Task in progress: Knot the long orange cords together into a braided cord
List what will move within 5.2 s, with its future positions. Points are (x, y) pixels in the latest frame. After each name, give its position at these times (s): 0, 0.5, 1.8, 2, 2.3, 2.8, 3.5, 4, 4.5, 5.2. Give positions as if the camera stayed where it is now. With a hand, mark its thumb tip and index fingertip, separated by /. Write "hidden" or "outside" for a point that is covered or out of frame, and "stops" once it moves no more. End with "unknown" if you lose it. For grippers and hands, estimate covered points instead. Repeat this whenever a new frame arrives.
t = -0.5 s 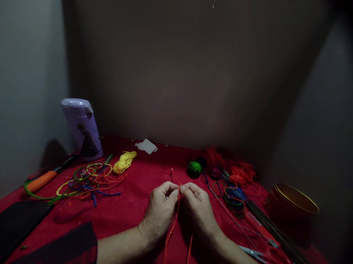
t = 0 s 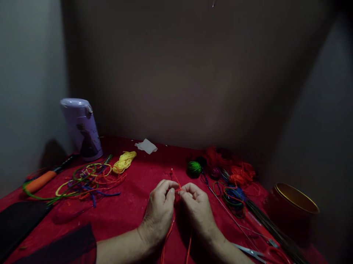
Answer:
long orange cords: (177, 199) (177, 199) (178, 204) (178, 204) (177, 204) (178, 201) (179, 202) (178, 202) (179, 203) (180, 206)
left hand: (175, 188)/(180, 188) (177, 186)/(180, 191) (176, 188)/(178, 187) (177, 189)/(178, 185) (178, 190)/(181, 193) (177, 192)/(182, 195) (180, 191)/(183, 196) (180, 188)/(180, 194) (180, 191)/(181, 195) (183, 189)/(180, 194)

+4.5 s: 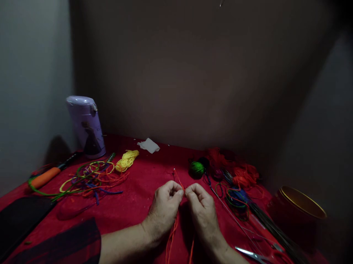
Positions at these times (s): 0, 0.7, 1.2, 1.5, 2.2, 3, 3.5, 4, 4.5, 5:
left hand: (183, 190)/(184, 195) (186, 189)/(183, 194) (187, 189)/(183, 194) (184, 191)/(182, 194) (185, 191)/(182, 191) (181, 192)/(179, 195) (181, 194)/(183, 197) (180, 193)/(178, 198) (177, 189)/(178, 185) (193, 232)/(203, 239)
right hand: (187, 189)/(188, 199) (188, 188)/(188, 197) (187, 189)/(187, 199) (183, 194)/(184, 206) (188, 190)/(188, 202) (184, 189)/(182, 199) (182, 188)/(175, 191) (182, 189)/(179, 197) (181, 189)/(182, 199) (179, 188)/(184, 200)

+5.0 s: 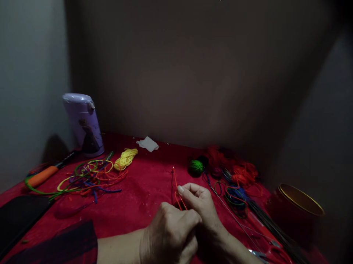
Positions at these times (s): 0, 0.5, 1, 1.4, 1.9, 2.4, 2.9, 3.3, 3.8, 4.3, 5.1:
long orange cords: (179, 201) (180, 204) (177, 202) (178, 200) (181, 197) (180, 195) (180, 197) (183, 208) (185, 205) (184, 203) (180, 199)
left hand: (191, 230)/(201, 237) (178, 189)/(178, 188) (180, 187)/(182, 193) (180, 192)/(181, 193) (185, 186)/(183, 192) (179, 193)/(183, 195) (183, 187)/(184, 192) (186, 188)/(185, 192) (186, 188)/(184, 191) (186, 188)/(184, 194) (185, 189)/(182, 194)
right hand: (178, 187)/(183, 198) (180, 190)/(182, 195) (181, 190)/(184, 194) (183, 191)/(184, 196) (182, 189)/(184, 195) (184, 191)/(185, 196) (183, 189)/(185, 195) (186, 187)/(188, 196) (187, 185)/(190, 197) (188, 185)/(194, 199) (180, 204)/(190, 220)

